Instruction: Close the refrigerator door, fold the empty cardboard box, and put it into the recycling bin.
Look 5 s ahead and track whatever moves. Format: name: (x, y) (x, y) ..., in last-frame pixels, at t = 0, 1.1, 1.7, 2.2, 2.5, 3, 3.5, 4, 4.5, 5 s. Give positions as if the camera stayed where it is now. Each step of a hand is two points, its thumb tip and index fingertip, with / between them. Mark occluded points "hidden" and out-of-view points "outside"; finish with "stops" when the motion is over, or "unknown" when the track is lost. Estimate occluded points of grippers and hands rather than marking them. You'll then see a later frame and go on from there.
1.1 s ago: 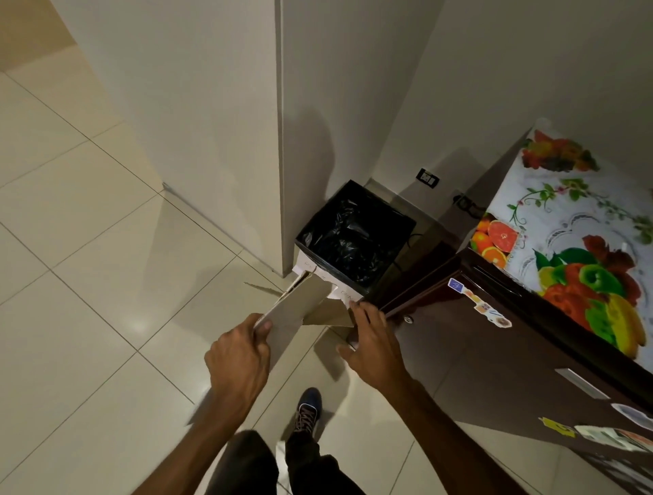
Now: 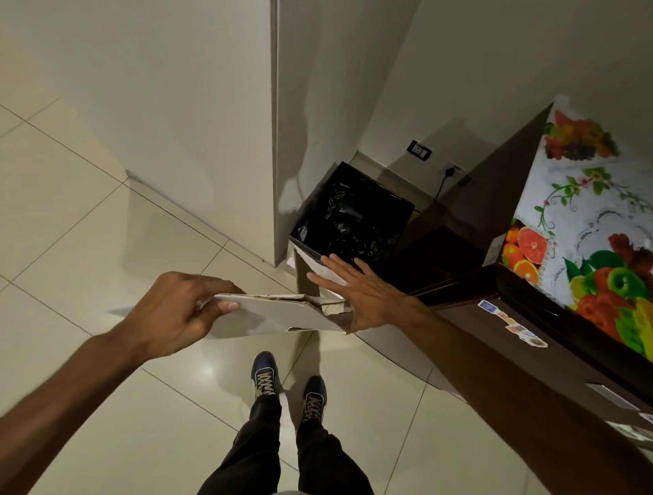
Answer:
flattened white cardboard box: (267, 314) (247, 277) (239, 242) (256, 246) (287, 230) (338, 189) (366, 177) (367, 190) (367, 203) (365, 207)
left hand: (235, 295)/(245, 299) (221, 237)/(225, 246) (211, 206)/(212, 202) (242, 203)/(235, 211) (271, 191)/(270, 200) (342, 154)/(338, 160) (372, 147)/(369, 148) (369, 166)/(368, 169) (364, 189)/(362, 191) (354, 211)/(356, 210)
right hand: (340, 332)/(313, 271) (322, 312)/(313, 260) (297, 347)/(322, 264) (319, 299)/(329, 280) (346, 269)/(357, 264) (398, 214)/(398, 208) (407, 196)/(402, 190) (393, 205)/(391, 199) (372, 220)/(379, 224) (357, 217)/(356, 214)

